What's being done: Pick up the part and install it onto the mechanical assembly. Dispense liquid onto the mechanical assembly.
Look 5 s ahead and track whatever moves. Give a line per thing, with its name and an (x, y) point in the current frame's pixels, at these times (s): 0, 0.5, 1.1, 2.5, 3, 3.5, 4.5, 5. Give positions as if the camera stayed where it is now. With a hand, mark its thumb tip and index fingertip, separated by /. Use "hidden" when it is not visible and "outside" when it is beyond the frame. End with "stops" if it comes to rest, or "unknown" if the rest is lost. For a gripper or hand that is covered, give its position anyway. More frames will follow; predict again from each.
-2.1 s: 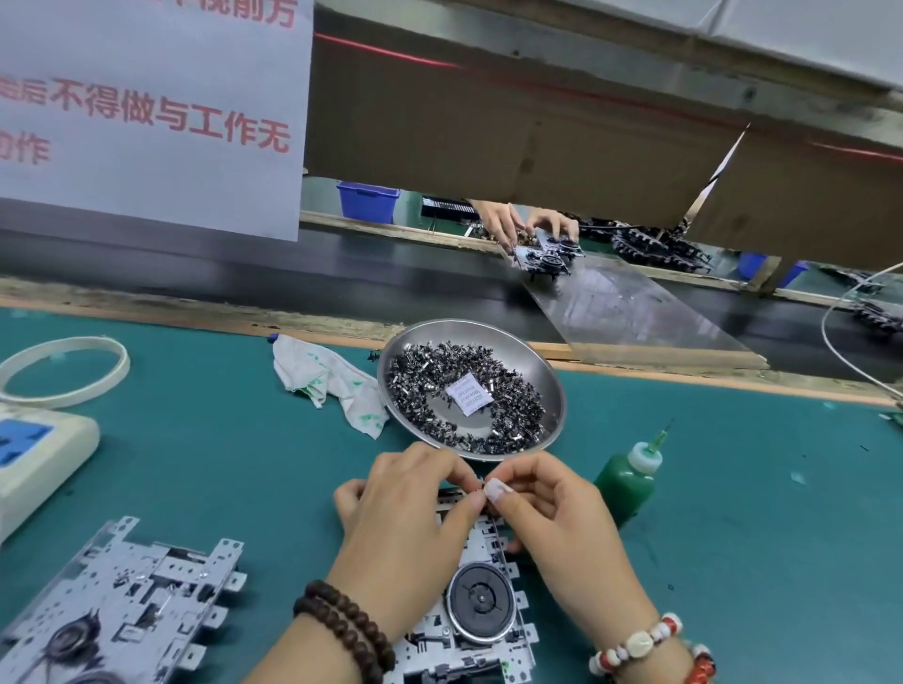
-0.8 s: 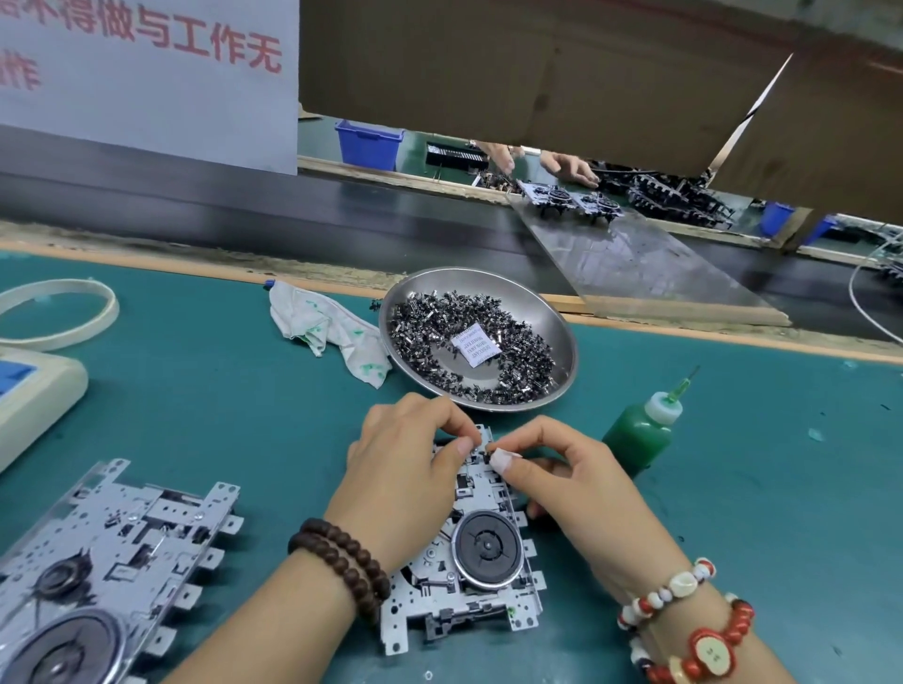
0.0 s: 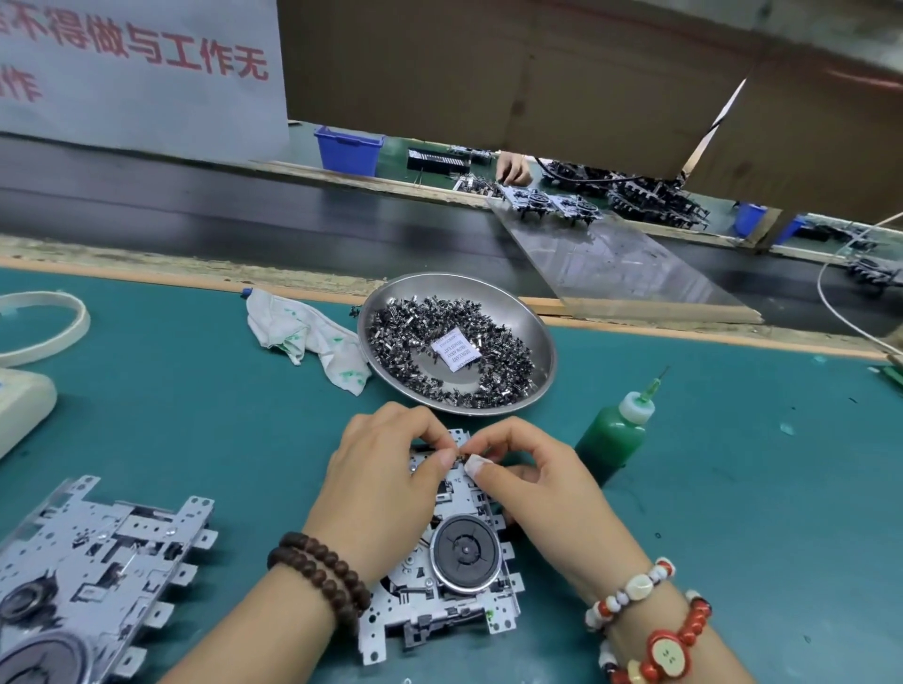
metal mechanical assembly with black wheel: (437, 546) (437, 546) (437, 546) (443, 531) (458, 541) (459, 534) (463, 548) (464, 548)
green squeeze bottle with needle tip: (611, 440) (611, 440) (611, 440) (627, 395) (618, 399) (621, 407) (609, 419) (610, 420)
left hand: (453, 432)/(454, 451) (457, 440)/(462, 456) (458, 444)/(481, 451) (395, 472)/(392, 456) (408, 481)/(409, 459) (410, 479)/(411, 462) (411, 483)/(408, 465) (410, 481)/(404, 464)
right hand: (457, 461)/(457, 459) (467, 464)/(461, 455) (470, 461)/(465, 437) (606, 433)/(618, 406) (663, 384)/(607, 386) (583, 447)/(594, 404) (610, 426)/(586, 404) (615, 422)/(585, 405)

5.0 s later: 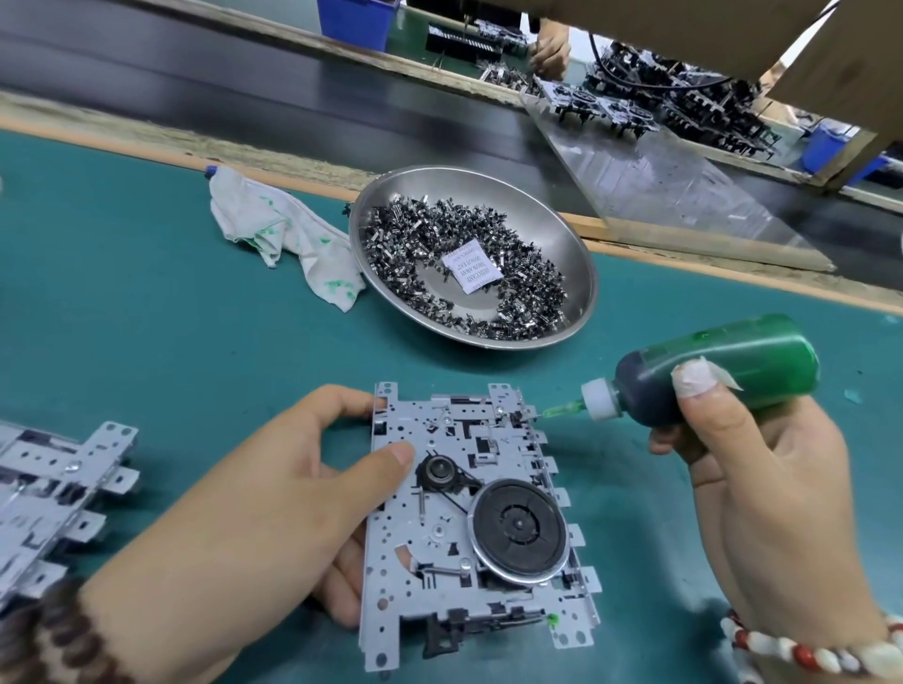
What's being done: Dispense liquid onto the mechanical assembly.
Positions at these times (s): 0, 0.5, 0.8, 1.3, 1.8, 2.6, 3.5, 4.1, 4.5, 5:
green squeeze bottle with needle tip: (708, 371) (700, 374) (701, 375) (707, 374) (707, 374) (711, 375) (721, 371) (641, 406) (619, 412) (613, 414)
left hand: (404, 425)/(398, 402) (405, 423)/(402, 404) (407, 424)/(403, 406) (405, 423)/(398, 402) (409, 424)/(409, 410) (413, 425)/(414, 412) (410, 431)/(407, 410) (422, 459)/(426, 396) (420, 451)/(429, 398) (417, 445)/(429, 398)
right hand: (724, 375)/(662, 346) (698, 375)/(650, 356) (702, 379)/(655, 352) (704, 379)/(658, 357) (699, 376)/(658, 362) (700, 374)/(667, 360) (717, 364)/(674, 356) (668, 421)/(586, 384) (613, 422)/(551, 393) (609, 435)/(555, 390)

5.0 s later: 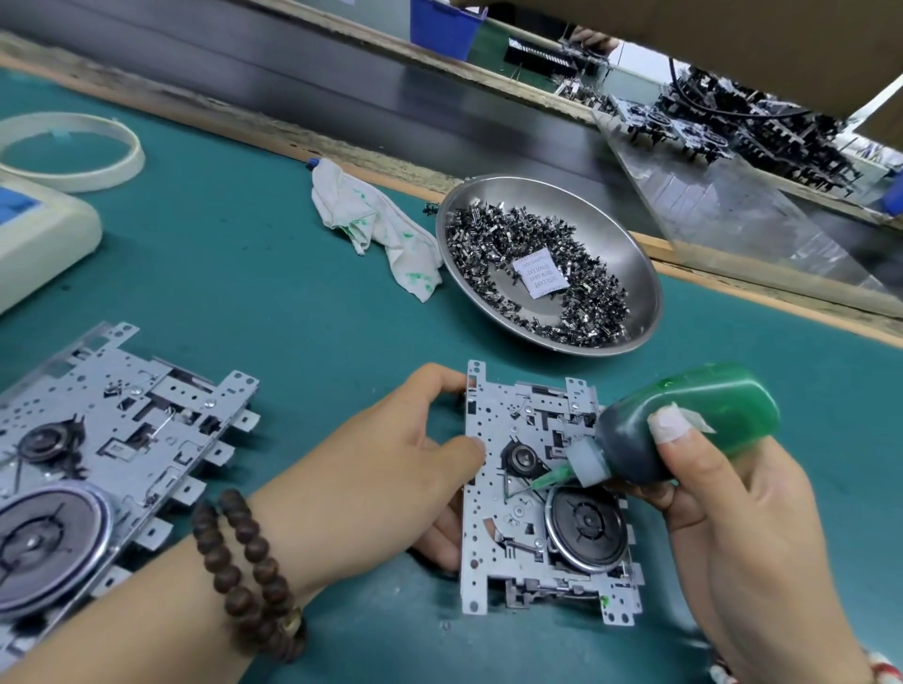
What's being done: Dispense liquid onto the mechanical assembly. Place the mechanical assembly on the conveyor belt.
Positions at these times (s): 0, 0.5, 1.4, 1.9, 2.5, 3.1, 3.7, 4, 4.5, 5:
metal mechanical assembly with black wheel: (542, 492) (542, 492) (544, 489) (542, 484) (525, 455) (795, 402) (813, 202) (710, 210) (705, 201) (705, 201)
metal mechanical assembly with black wheel: (92, 458) (92, 458) (92, 458) (92, 458) (92, 458) (92, 458) hidden hidden hidden (43, 512)
left hand: (485, 429)/(499, 388) (484, 428)/(501, 392) (498, 436)/(505, 386) (485, 444)/(496, 376) (465, 429)/(480, 354) (767, 333)/(710, 172) (820, 124)/(765, 54) (716, 160)/(695, 136) (612, 111)/(627, 102) (303, 335)/(263, 349)
right hand: (694, 433)/(631, 393) (690, 438)/(628, 393) (697, 434)/(628, 398) (690, 461)/(692, 412) (632, 449)/(678, 399) outside (853, 198)/(841, 211) (735, 205)/(721, 229) (773, 186)/(764, 207) outside/(896, 126)

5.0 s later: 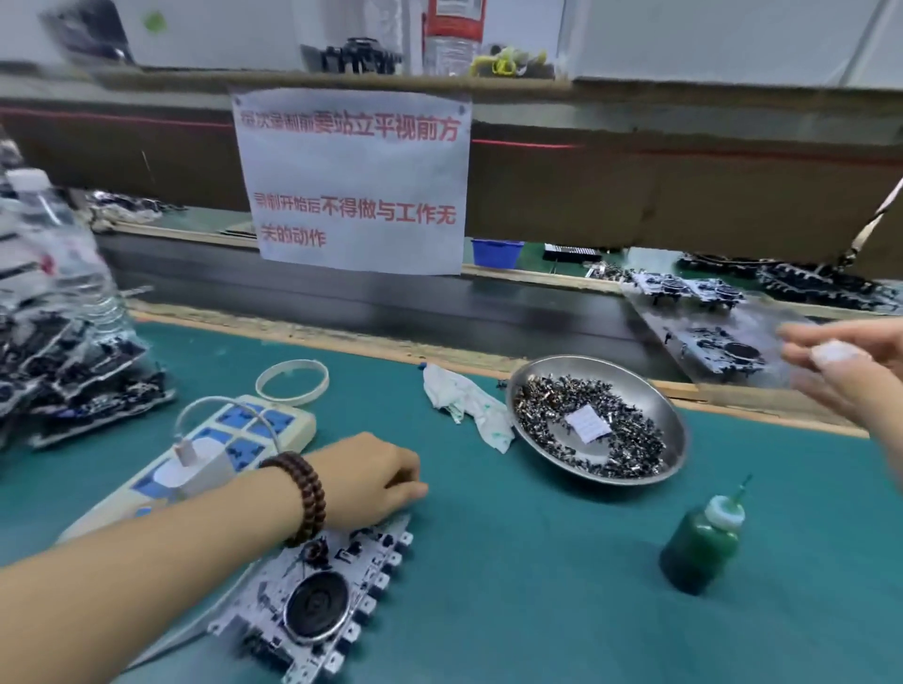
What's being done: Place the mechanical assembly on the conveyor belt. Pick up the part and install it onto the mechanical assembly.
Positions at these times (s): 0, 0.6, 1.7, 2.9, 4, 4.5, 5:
metal mechanical assembly with black wheel: (322, 585) (416, 576) (522, 569) stops
green squeeze bottle with needle tip: (701, 544) (701, 544) (701, 544) (701, 544) (701, 544) (701, 544) (642, 627)
small black and silver part: hidden hidden hidden (615, 413) (591, 486) (561, 487) (553, 493)
left hand: (430, 483)/(407, 494) (502, 442)/(481, 469) (545, 470)/(535, 492) (544, 473)/(527, 492) (532, 473)/(525, 492) (562, 492)/(571, 490) (557, 487)/(555, 490)
right hand: (793, 339)/(763, 330) (466, 512)/(469, 493) (627, 424)/(625, 438) (604, 404)/(610, 404) (589, 491)/(588, 485) (551, 493)/(572, 472) (662, 672)/(591, 570)

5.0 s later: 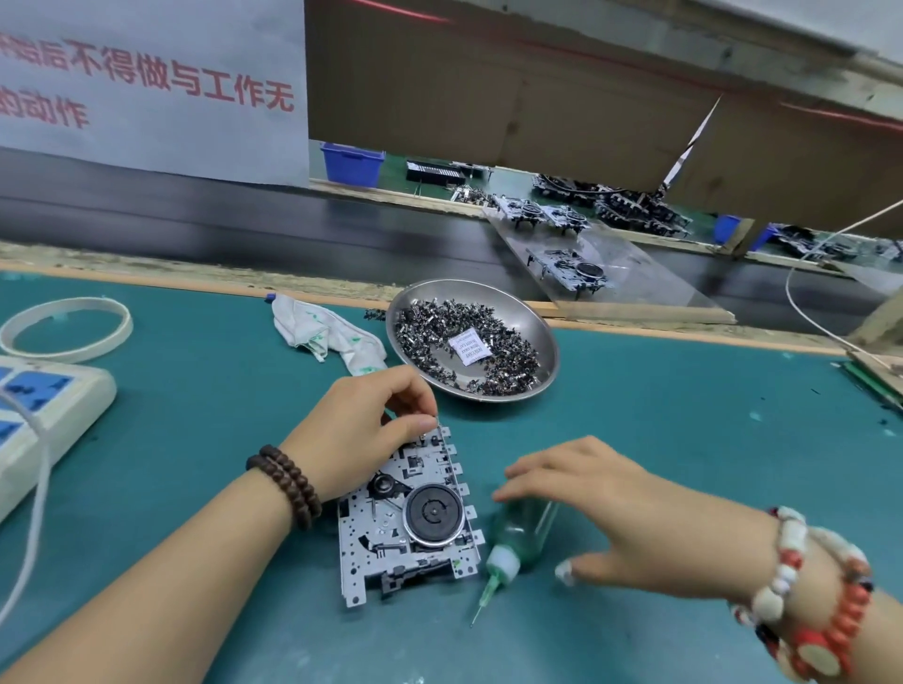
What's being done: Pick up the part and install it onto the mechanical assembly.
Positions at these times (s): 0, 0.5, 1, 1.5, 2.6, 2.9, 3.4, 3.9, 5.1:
green squeeze bottle with needle tip: (521, 527) (528, 506) (581, 403) stops
left hand: (439, 414)/(438, 418) (443, 423)/(440, 425) (444, 422)/(441, 425) (442, 417)/(437, 420) (429, 414)/(427, 410) (427, 427)/(428, 427) (444, 426)/(442, 428) (443, 424)/(435, 428) (440, 435)/(438, 437)
right hand: (541, 564)/(476, 490) (520, 533)/(487, 483) (574, 409)/(571, 380) (535, 492)/(540, 484) (441, 415)/(455, 411) (443, 422)/(444, 416) (442, 430)/(441, 426) (436, 442)/(439, 421) (434, 436)/(437, 440)

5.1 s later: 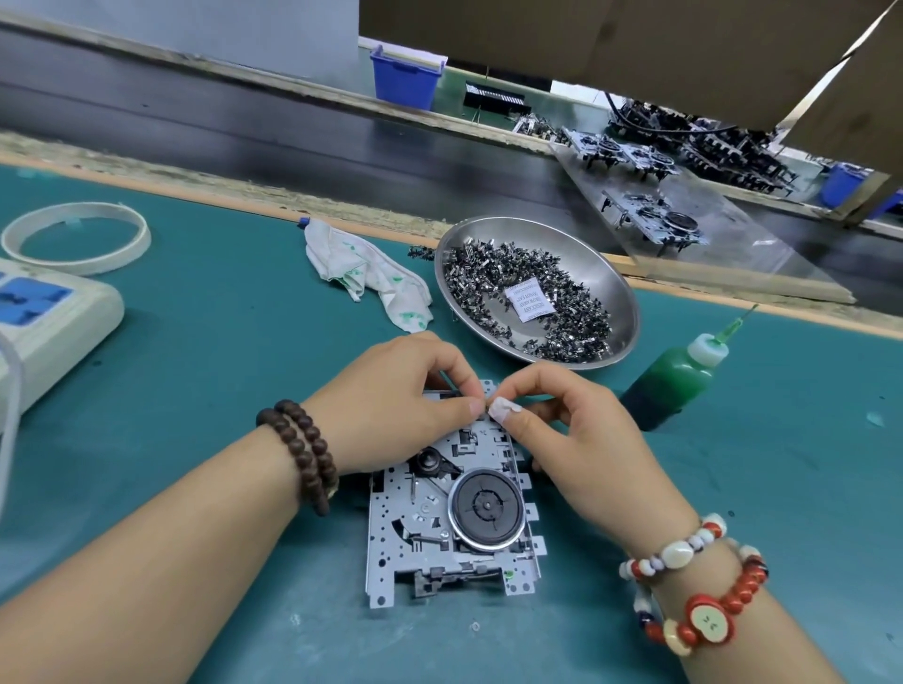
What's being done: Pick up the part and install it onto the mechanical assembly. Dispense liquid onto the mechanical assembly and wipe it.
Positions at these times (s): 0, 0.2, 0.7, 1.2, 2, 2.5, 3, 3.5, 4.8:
green squeeze bottle with needle tip: (667, 385) (667, 385) (667, 385) (667, 385) (667, 385) (667, 385) (677, 381) (725, 353) (666, 405)
left hand: (493, 403)/(491, 406) (491, 402)/(490, 405) (490, 404)/(488, 406) (494, 404)/(522, 411) (489, 403)/(518, 395) (466, 372)/(466, 375) (475, 380)/(479, 388) (483, 382)/(488, 397) (485, 376)/(483, 393)
right hand: (485, 403)/(489, 409) (485, 403)/(489, 409) (482, 413)/(488, 409) (487, 414)/(495, 394) (529, 437)/(527, 406) (664, 441)/(735, 362) (625, 400)/(678, 383) (707, 396)/(723, 377) (683, 418)/(657, 390)

